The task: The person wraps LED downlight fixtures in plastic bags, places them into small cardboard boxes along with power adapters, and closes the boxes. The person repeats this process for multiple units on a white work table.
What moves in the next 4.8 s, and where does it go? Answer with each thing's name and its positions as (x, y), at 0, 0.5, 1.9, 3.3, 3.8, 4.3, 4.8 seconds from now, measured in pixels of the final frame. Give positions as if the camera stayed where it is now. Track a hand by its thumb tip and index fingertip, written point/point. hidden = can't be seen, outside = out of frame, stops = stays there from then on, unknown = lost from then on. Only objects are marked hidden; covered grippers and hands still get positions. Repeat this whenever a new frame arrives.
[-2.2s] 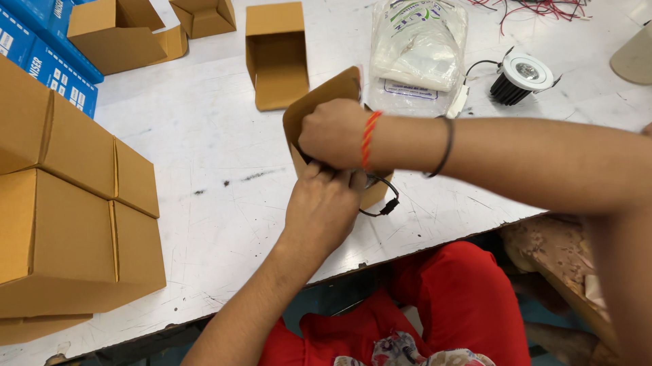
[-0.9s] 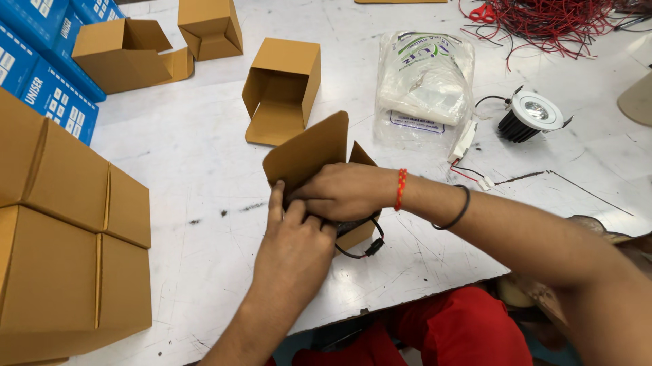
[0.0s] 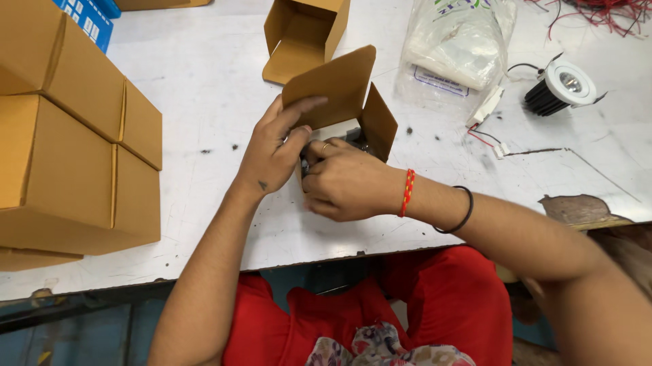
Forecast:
small brown cardboard box: (338, 137) (336, 146) (333, 143) (293, 139) (319, 139) (342, 148) (341, 148)
plastic-wrapped LED downlight: (346, 153) (336, 167) (336, 167) (319, 169) (337, 159) (357, 168) (357, 168)
white power adapter with wires: (334, 131) (333, 133) hidden (303, 142) (319, 136) (345, 139) (344, 139)
left hand: (303, 131)/(322, 101) (304, 136)/(323, 109) (295, 148)/(296, 96) (299, 151)/(295, 145) (334, 128)/(330, 123) (332, 156)/(327, 154) (334, 157)/(329, 159)
right hand: (313, 210)/(322, 195) (366, 200)/(360, 177) (303, 130)/(296, 119) (407, 156)/(405, 149) (573, 222)/(589, 215) outside outside

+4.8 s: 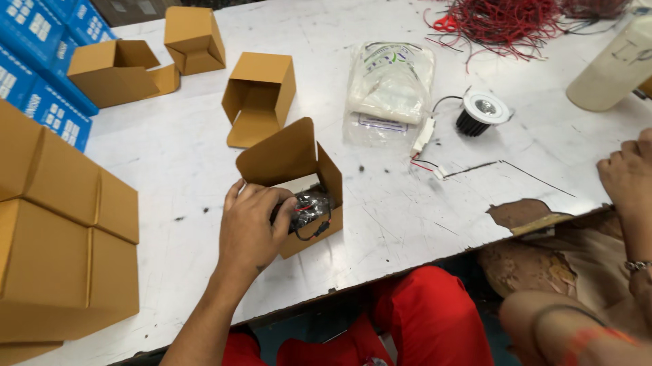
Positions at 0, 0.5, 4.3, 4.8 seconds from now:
right hand: (605, 151)/(605, 149) (400, 181)/(419, 88) outside outside

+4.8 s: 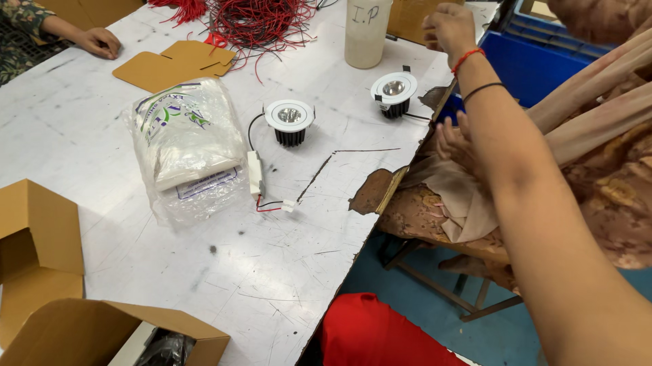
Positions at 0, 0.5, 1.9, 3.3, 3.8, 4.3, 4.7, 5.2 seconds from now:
plastic-wrapped LED downlight: (166, 351) (166, 351) (166, 351) (166, 351) (166, 351) outside outside outside
white power adapter with wires: hidden hidden (145, 350) outside outside outside (132, 361) (136, 354)
small white wire connector: hidden hidden hidden (344, 211) outside (155, 311) (163, 319) (173, 329)
right hand: (423, 15)/(424, 14) (432, 28)/(428, 31) (448, 0)/(444, 22) (335, 221)/(339, 199) outside (171, 307)/(158, 300) (162, 343)/(142, 335) (167, 353)/(164, 338)

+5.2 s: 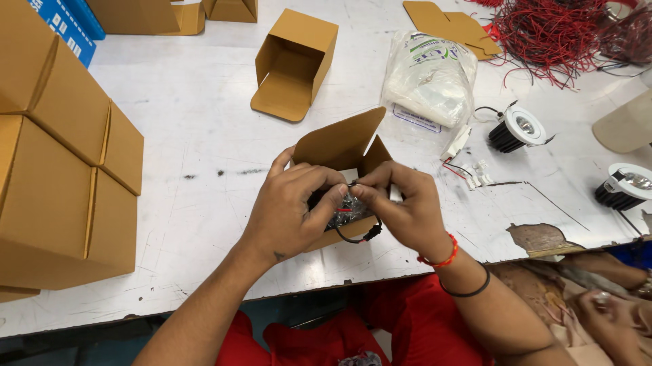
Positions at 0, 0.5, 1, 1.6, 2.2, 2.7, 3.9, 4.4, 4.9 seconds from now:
small brown cardboard box: (341, 178) (344, 174) stops
small white wire connector: (376, 182) (375, 193) (378, 190) (368, 192) (366, 196) (367, 187) (373, 198) (368, 193) (367, 190)
left hand: (341, 190)/(340, 192) (341, 198)/(340, 198) (345, 204)/(343, 202) (342, 204)/(340, 201) (342, 203)/(339, 202) (352, 195)/(345, 192) (353, 222)/(345, 218) (352, 208)/(341, 207) (349, 204)/(343, 201)
right hand: (357, 192)/(362, 182) (381, 196)/(361, 186) (383, 195)/(375, 184) (381, 193)/(373, 187) (373, 199)/(388, 189) (375, 186)/(391, 182) (381, 200)/(370, 188) (373, 204)/(367, 185) (368, 202)/(364, 185)

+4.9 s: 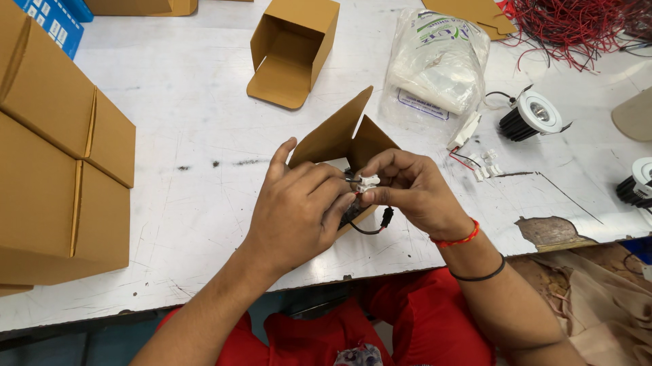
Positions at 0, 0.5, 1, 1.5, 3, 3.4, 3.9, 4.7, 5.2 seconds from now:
small brown cardboard box: (344, 161) (345, 160) (347, 162) (344, 172) (335, 163) (335, 171) (338, 172) (342, 173) (348, 169)
plastic-wrapped LED downlight: (351, 205) (351, 205) (351, 205) (351, 205) (309, 204) (310, 204) (307, 205) (315, 210) (320, 213)
left hand: (349, 197)/(343, 194) (348, 198)/(345, 196) (351, 201)/(346, 199) (348, 194)/(343, 186) (297, 154)/(306, 129) (295, 159)/(311, 133) (301, 161)/(315, 134) (307, 159)/(322, 133) (309, 158)/(325, 135)
right hand: (369, 195)/(365, 177) (367, 200)/(361, 179) (367, 201)/(361, 181) (368, 191)/(363, 169) (304, 195)/(300, 178) (319, 216)/(300, 200) (318, 213)/(306, 211) (301, 236)/(310, 219) (315, 208)/(311, 194)

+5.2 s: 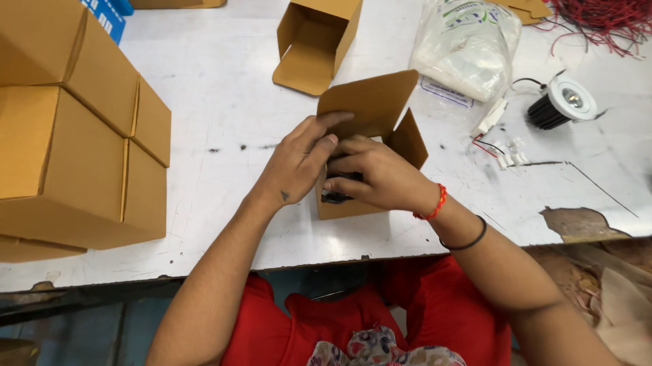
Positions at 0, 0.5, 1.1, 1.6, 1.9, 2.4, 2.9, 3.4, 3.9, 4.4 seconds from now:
small brown cardboard box: (367, 150) (372, 150) (365, 159) (365, 162) (362, 171) (362, 196) (370, 193) (360, 196) (363, 195) (361, 190)
plastic-wrapped LED downlight: (338, 191) (345, 184) (353, 175) (364, 180) (367, 201) hidden hidden hidden hidden hidden
left hand: (329, 138)/(345, 117) (335, 144)/(348, 118) (329, 134)/(322, 117) (333, 133)/(330, 118) (359, 155)/(350, 138) (318, 198)/(339, 171) (348, 232)/(353, 157) (362, 232)/(351, 166) (372, 232)/(365, 169) (364, 229)/(350, 172)
right hand: (334, 188)/(330, 174) (343, 202)/(337, 199) (414, 191)/(390, 183) (403, 140)/(376, 130) (378, 166)/(372, 136) (414, 210)/(394, 179) (385, 227)/(370, 171) (383, 230)/(374, 195) (396, 230)/(394, 217) (402, 212)/(395, 194)

